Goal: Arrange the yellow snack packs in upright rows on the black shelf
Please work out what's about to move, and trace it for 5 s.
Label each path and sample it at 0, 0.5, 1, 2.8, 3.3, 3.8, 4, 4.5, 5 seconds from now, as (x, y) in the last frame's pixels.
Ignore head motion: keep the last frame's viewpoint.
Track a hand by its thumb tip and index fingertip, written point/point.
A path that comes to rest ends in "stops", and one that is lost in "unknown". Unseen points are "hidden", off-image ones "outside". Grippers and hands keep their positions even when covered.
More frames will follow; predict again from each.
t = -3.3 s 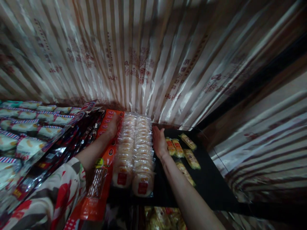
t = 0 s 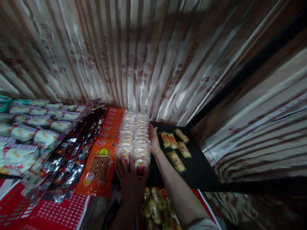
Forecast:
yellow snack pack: hidden hidden hidden hidden hidden hidden (157, 200) (164, 207) (169, 212)
right hand: (158, 126)/(150, 122) (154, 118)/(145, 116) unknown

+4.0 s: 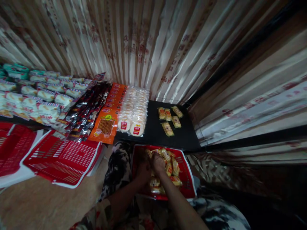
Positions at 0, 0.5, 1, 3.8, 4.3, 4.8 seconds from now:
yellow snack pack: (149, 154) (153, 156) (155, 155) (155, 94) stops
left hand: (149, 168)/(151, 168) (154, 159)/(150, 153) (158, 155)/(158, 154) (164, 113)/(166, 114) (159, 116)/(160, 114) (158, 113)/(158, 110)
right hand: (150, 156)/(152, 156) (155, 161)/(155, 159) (161, 162)/(159, 158) (165, 113)/(162, 111) (163, 117)/(159, 114) (164, 115)/(162, 111)

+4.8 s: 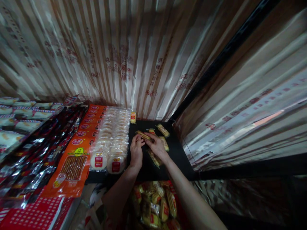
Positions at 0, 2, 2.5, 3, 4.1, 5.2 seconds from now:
yellow snack pack: (144, 136) (133, 119) (133, 116) stops
yellow snack pack: (152, 132) (152, 132) (152, 132) (152, 132) (148, 133) (135, 124)
right hand: (146, 140)/(144, 134) (133, 122)/(136, 120) (133, 121)/(135, 117) (137, 122)/(140, 118) (149, 130)/(150, 128) (137, 130)/(136, 128)

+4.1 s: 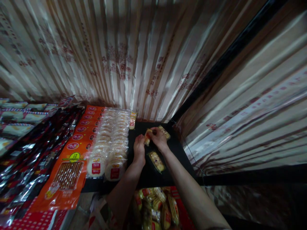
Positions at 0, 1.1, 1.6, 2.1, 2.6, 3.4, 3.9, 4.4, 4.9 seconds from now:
yellow snack pack: (148, 136) (135, 126) (133, 123) stops
yellow snack pack: (164, 146) (164, 146) (164, 146) (164, 146) (163, 143) (144, 137) (137, 132) (134, 131) (132, 129)
left hand: (143, 137)/(142, 135) (141, 137)/(136, 130) unknown
right hand: (149, 132)/(150, 130) (136, 133)/(136, 130) (135, 131)/(134, 127) (136, 131)/(138, 125) (162, 147)/(164, 142) (144, 137)/(142, 135) (136, 133)/(137, 130) (135, 133)/(135, 129) (133, 131)/(136, 123)

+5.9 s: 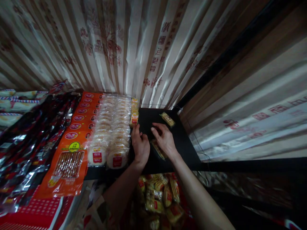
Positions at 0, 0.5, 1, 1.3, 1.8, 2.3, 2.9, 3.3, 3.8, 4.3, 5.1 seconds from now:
yellow snack pack: (158, 149) (161, 150) (156, 134) (154, 132) (149, 130) (137, 124) (134, 124) (134, 125) stops
yellow snack pack: hidden hidden hidden hidden hidden hidden hidden hidden hidden (158, 181) (169, 194)
left hand: (142, 135)/(140, 124) (149, 142)/(154, 138) (149, 134)/(150, 134) (147, 135)/(150, 135) (148, 139)/(147, 130) (146, 142)/(140, 130) (145, 141)/(137, 129) (146, 143)/(139, 129) (163, 159)/(169, 155) (158, 208)/(161, 205) (166, 194)/(165, 180)
right hand: (153, 128)/(152, 125) (161, 155)/(164, 144) (160, 138)/(158, 128) (155, 132)/(155, 127) (149, 130)/(149, 126) (137, 125)/(138, 120) (135, 125)/(138, 122) (139, 125)/(140, 122) (176, 162)/(173, 158) (162, 182)/(161, 175) (175, 194)/(169, 185)

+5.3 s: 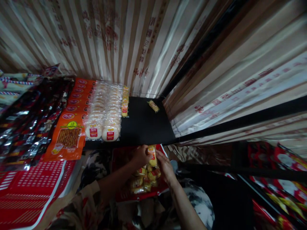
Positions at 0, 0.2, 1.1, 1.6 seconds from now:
yellow snack pack: (152, 156) (156, 147) (138, 97) (133, 93)
left hand: (150, 155)/(150, 150) (155, 152)/(154, 143) (143, 106)/(140, 100) (140, 105)/(135, 103)
right hand: (157, 154)/(153, 151) (160, 151)/(157, 146) (139, 98)/(138, 98) (134, 95)/(136, 95)

